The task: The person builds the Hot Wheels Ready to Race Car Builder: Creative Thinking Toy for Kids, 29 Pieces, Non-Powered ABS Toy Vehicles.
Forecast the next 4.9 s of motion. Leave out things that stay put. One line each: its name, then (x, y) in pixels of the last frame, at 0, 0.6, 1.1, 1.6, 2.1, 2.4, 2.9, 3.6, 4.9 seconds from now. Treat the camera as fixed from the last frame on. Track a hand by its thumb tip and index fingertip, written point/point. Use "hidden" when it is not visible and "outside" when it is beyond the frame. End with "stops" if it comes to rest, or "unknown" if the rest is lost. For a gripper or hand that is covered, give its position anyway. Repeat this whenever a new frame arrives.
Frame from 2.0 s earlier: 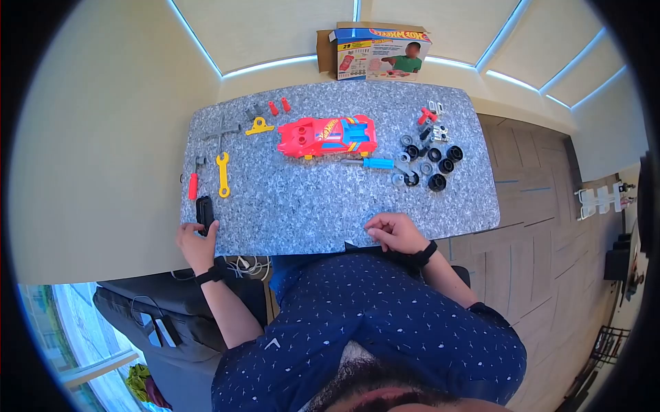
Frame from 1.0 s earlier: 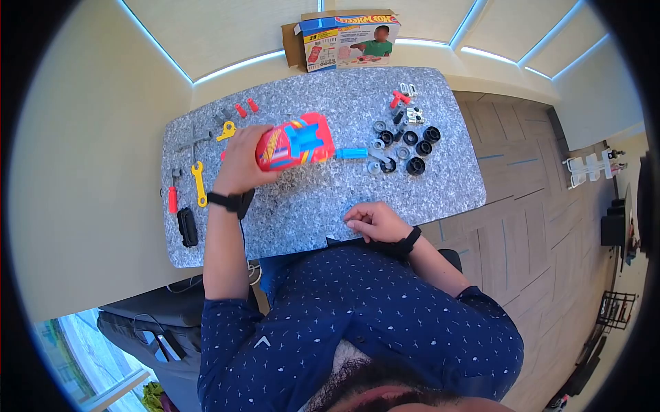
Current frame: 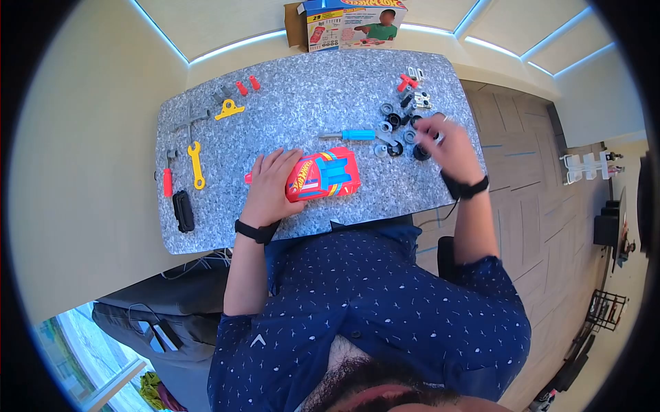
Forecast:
chrome engine block: (422, 100) (433, 89) (330, 170) (277, 174) (277, 183) (280, 184) (289, 185) stops
red plastic screw: (403, 84) (403, 84) (403, 84) (403, 84) (403, 84) (403, 84) (403, 84) (349, 95) (277, 173)
left hand: (301, 202)/(301, 152) (294, 213)/(270, 162) (331, 213)/(325, 164) (277, 190)/(270, 159) (279, 199)/(277, 172) (277, 203)/(281, 172) (287, 202)/(292, 168) (275, 195)/(262, 161) (284, 176)/(285, 161)
right hand: (418, 139)/(419, 127) (431, 97)/(429, 78) (319, 186)/(318, 156) (340, 182)/(334, 164) (360, 186)/(359, 168) (361, 191)/(361, 172) (415, 89)/(417, 76) (369, 97)/(367, 91) (418, 87)/(412, 77)

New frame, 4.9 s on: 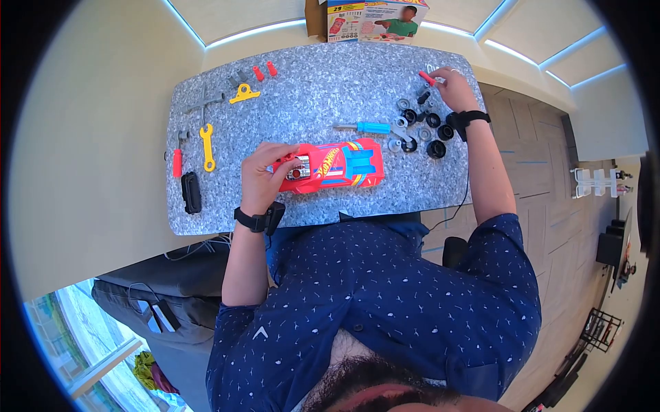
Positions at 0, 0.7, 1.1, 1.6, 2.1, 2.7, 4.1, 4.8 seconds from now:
red plastic screw: (427, 78) (445, 68) (302, 180) (294, 174) stops
blue-handled toy screwdriver: (366, 127) (366, 127) (366, 127) (366, 127) (366, 127) (365, 127) (277, 149) (281, 148)
left hand: (295, 162)/(297, 147) (294, 173)/(290, 145) (303, 185)/(301, 163) (299, 182)/(301, 163) (301, 185)/(300, 164) (298, 183)/(295, 159) (289, 158)/(290, 144) (288, 163)/(289, 146)
right hand: (435, 84)/(429, 74) (448, 76)/(444, 67) (307, 191)/(306, 175) (324, 178)/(323, 166) (400, 145)/(403, 134) (382, 131)/(375, 122) (283, 153)/(269, 140) (273, 165)/(277, 143)

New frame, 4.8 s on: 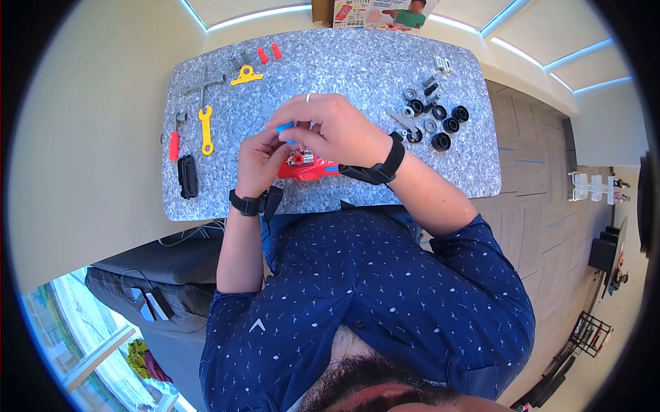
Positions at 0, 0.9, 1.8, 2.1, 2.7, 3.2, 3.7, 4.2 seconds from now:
blue-handled toy screwdriver: (287, 131) (288, 135) (299, 127) (292, 129) (294, 150) (288, 147) (289, 156) (289, 153)
left hand: (291, 148)/(293, 130) (291, 148)/(297, 136) (293, 147)/(296, 133) (294, 148)/(295, 132) (292, 163)/(291, 145) stops
right hand: (278, 149)/(282, 125) (285, 151)/(279, 130) (286, 139)/(282, 126) (292, 133)/(277, 123) (289, 159)/(276, 141) (277, 168)/(277, 141) (284, 181)/(283, 154) (287, 170)/(276, 149)

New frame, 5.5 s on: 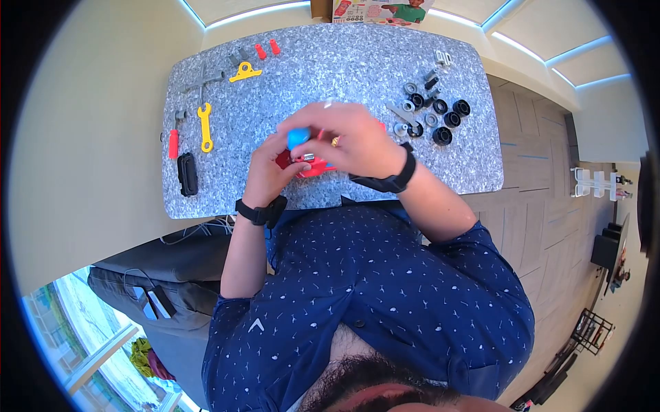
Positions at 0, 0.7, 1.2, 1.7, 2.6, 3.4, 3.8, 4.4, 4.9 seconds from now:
red toy car body with yellow underside: (326, 154) (334, 144) (329, 147) (327, 148) (328, 147) (328, 147) (328, 146) (327, 148) (339, 135)
blue-handled toy screwdriver: (298, 139) (466, 132) (488, 86) (450, 60) (380, 134) (390, 135) (439, 113) (423, 116) (454, 111)
chrome exhaust piece: (442, 58) (442, 58) (442, 58) (440, 60) (359, 136) (362, 144) (362, 144) (362, 144) (359, 118)
gray spoiler with ring mount: (402, 115) (402, 115) (402, 115) (402, 115) (402, 115) (402, 115) (402, 115) (403, 115) (433, 105)
left hand: (306, 167)/(300, 139) (329, 170)/(328, 129) (324, 169)/(325, 131) (324, 169)/(324, 131) (325, 168)/(324, 130) (325, 168)/(324, 131) (324, 167)/(324, 130) (337, 175)/(354, 142) (344, 154)/(354, 113)
right hand: (298, 153)/(284, 131) (451, 125)/(456, 117) (474, 81)/(479, 74) (451, 63)/(444, 60) (376, 141)/(372, 131) (379, 139)/(377, 129) (425, 115)/(429, 103) (409, 123)/(418, 113) (434, 112)/(436, 98)

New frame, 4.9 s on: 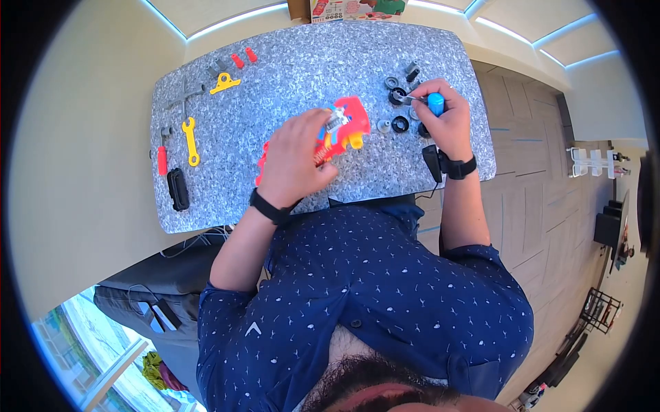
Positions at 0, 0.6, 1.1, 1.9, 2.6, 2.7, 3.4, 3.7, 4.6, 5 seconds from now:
red toy car body with yellow underside: (318, 139) (325, 158) (318, 159) (304, 157) (311, 161) (309, 162) (285, 152) (281, 149) (286, 148) (288, 147)
blue-handled toy screwdriver: (435, 103) (340, 83) (370, 60) (384, 130) (350, 112) (351, 110) (352, 99) (349, 108) (353, 122) (355, 124)
gray spoiler with ring mount: (410, 99) (320, 100) (311, 95) (287, 98) (300, 104) (299, 103) (273, 89) (278, 92) (299, 98) (302, 98)
gray wide-head screw: (384, 127) hidden hidden (378, 125) (317, 118) (313, 117) (284, 102) (292, 104) (304, 111) (307, 112)
left hand: (324, 157)/(330, 115) (306, 158)/(315, 118) (296, 159)/(307, 122) (282, 157)/(289, 122) (298, 170)/(297, 126) (299, 169)/(298, 126) (282, 160)/(271, 123) (294, 163)/(267, 120) (304, 170)/(274, 120) (306, 170)/(276, 120)
right hand: (415, 105)/(415, 91) (319, 94)/(304, 74) (334, 67)/(332, 49) (382, 133)/(376, 116) (322, 124)/(319, 105) (325, 119)/(328, 100) (361, 114)/(369, 86) (354, 121)/(357, 105) (358, 114)/(353, 96) (350, 132)/(350, 103)

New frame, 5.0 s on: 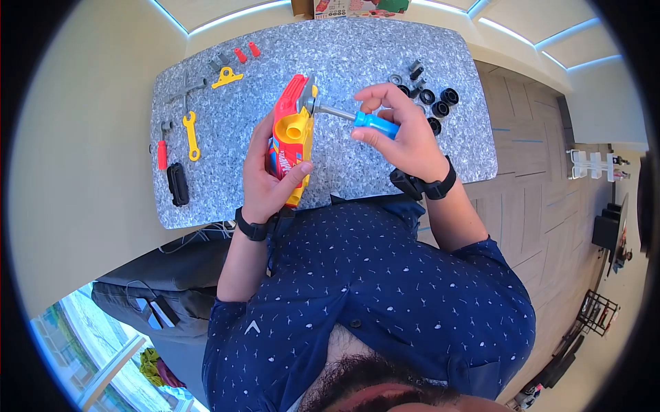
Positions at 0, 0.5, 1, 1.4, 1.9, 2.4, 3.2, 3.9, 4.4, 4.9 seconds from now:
red toy car body with yellow underside: (292, 142) (294, 144) (293, 145) (291, 130) (295, 154) (276, 152) stops
chrome engine block: hidden hidden hidden hidden (248, 166) (238, 142) (240, 144) stops
blue-handled toy screwdriver: (361, 119) (365, 123) (362, 122) (393, 128) (411, 106) (393, 100) (360, 145) (397, 100) (380, 92) (376, 104)
chrome exhaust piece: hidden hidden hidden (284, 117) (322, 137) hidden hidden hidden hidden hidden
black toy wheel: (403, 91) (403, 91) (403, 91) (403, 91) (400, 94) (376, 99) (314, 137) (323, 143) stops
gray plastic ring: (395, 79) (395, 79) (395, 79) (395, 79) (395, 79) (395, 79) (395, 79) (395, 79) (375, 96) (347, 120)
left hand: (310, 166)/(280, 114) (311, 169)/(283, 116) (311, 170)/(284, 117) (299, 159)/(279, 110) (303, 171)/(318, 134) (296, 163)/(302, 130) (312, 153)/(303, 131) (311, 158)/(304, 132) (330, 165)/(304, 135) (329, 161)/(303, 134)
right hand: (355, 128)/(356, 99) (355, 132)/(355, 112) (352, 136)/(352, 122) (379, 133)/(385, 125) (405, 112)/(407, 92) (379, 113)/(374, 90) (332, 157)/(330, 123) (390, 103)/(396, 83) (378, 103)/(380, 93) (351, 123)/(350, 110)

